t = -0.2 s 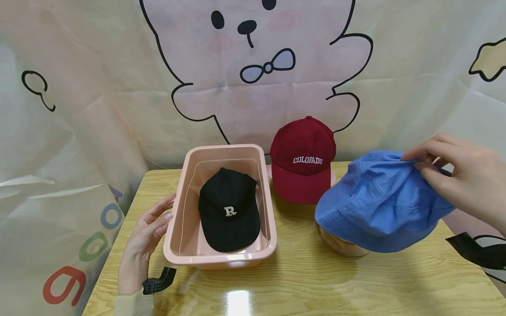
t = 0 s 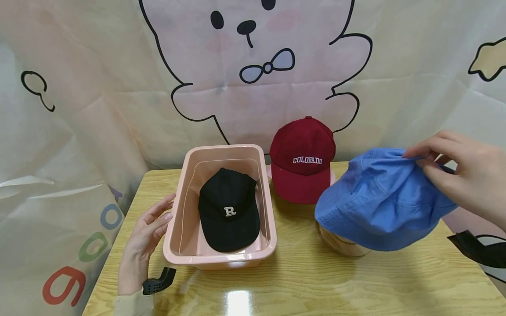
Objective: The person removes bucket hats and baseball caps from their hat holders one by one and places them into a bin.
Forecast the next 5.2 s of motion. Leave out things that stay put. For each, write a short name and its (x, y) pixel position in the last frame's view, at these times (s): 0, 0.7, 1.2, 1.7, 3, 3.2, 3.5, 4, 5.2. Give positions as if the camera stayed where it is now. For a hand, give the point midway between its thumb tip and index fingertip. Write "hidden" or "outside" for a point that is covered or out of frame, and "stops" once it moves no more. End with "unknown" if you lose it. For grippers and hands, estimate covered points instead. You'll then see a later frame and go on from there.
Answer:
blue bucket hat: (384, 199) (383, 195) (382, 194) (377, 191) (348, 181) (341, 182) (331, 182) (317, 185) (281, 190)
right hand: (424, 158) (421, 150) (421, 148) (417, 144) (385, 133) unknown

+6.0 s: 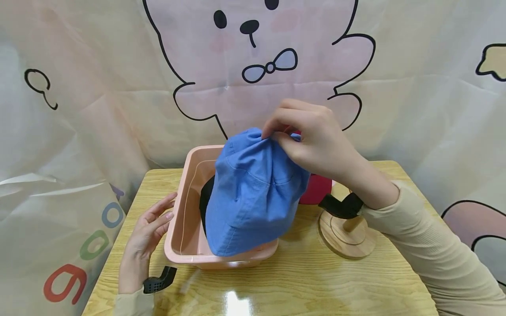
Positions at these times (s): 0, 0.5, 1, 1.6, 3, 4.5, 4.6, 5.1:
blue bucket hat: (255, 191) (239, 187) (228, 189) (224, 199) (229, 206) stops
right hand: (276, 134) (256, 127) (241, 134) (230, 148) (234, 171) (241, 204) (241, 204) (239, 197)

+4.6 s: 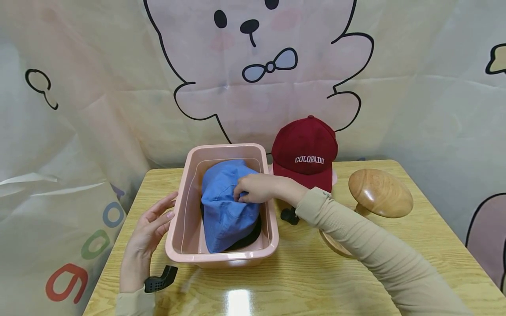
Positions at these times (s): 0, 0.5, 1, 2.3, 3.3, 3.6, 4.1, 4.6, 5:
right hand: (241, 203) (240, 197) (243, 191) (258, 172) (271, 154) (273, 149) (279, 141) (285, 133) (290, 128)

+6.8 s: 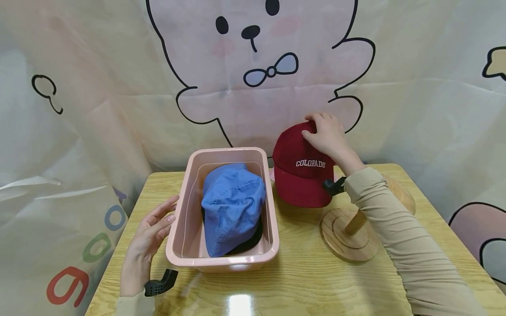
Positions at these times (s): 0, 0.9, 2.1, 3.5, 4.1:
red Colorado baseball cap: (305, 164) (304, 165) (304, 166) (302, 174) (303, 179)
right hand: (309, 124) (312, 123) (314, 124) (315, 142) (317, 146)

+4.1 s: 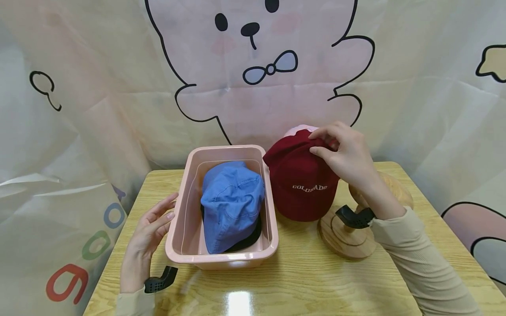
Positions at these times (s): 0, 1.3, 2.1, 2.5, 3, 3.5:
red Colorado baseball cap: (303, 176) (306, 174) (297, 170) (290, 168) (277, 163) (250, 169)
right hand: (316, 144) (323, 138) (320, 128) (320, 126) (291, 115) (258, 123)

